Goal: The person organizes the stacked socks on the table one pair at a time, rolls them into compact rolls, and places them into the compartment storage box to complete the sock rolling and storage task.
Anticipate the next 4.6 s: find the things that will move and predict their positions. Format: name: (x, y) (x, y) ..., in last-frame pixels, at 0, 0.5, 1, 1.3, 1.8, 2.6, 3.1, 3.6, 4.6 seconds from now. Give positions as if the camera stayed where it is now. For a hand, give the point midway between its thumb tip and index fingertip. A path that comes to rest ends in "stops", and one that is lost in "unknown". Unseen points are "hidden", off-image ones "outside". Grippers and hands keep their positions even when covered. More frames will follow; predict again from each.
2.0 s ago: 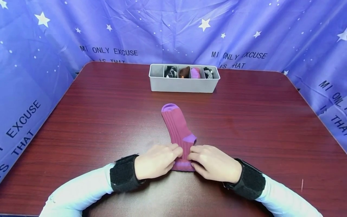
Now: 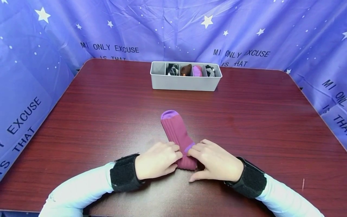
magenta and purple pair of socks: (179, 142) (178, 141) (181, 143) (181, 144) (179, 146) (182, 146) stops
left hand: (181, 163) (181, 156) (183, 162) (182, 162) (182, 157) (181, 162) (180, 159) (182, 155) (182, 158)
right hand: (194, 168) (195, 161) (194, 159) (195, 160) (192, 164) (192, 159) (193, 164) (194, 159) (191, 160)

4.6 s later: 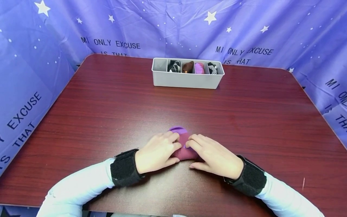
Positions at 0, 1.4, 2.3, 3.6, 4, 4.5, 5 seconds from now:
magenta and purple pair of socks: (183, 145) (185, 154) (181, 150) (186, 137) (183, 131) (177, 110) (161, 70)
left hand: (183, 156) (182, 156) (182, 145) (186, 142) (188, 132) (182, 108) (166, 67)
right hand: (192, 158) (193, 155) (190, 153) (194, 142) (189, 137) (192, 114) (230, 66)

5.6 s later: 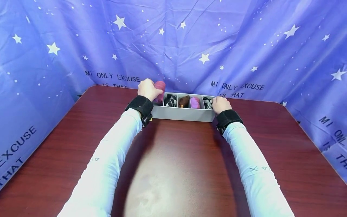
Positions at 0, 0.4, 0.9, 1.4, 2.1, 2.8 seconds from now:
magenta and purple pair of socks: (159, 93) (160, 96) (163, 96) hidden hidden (158, 100)
left hand: (162, 89) (163, 92) (165, 92) (167, 95) (166, 97) unknown

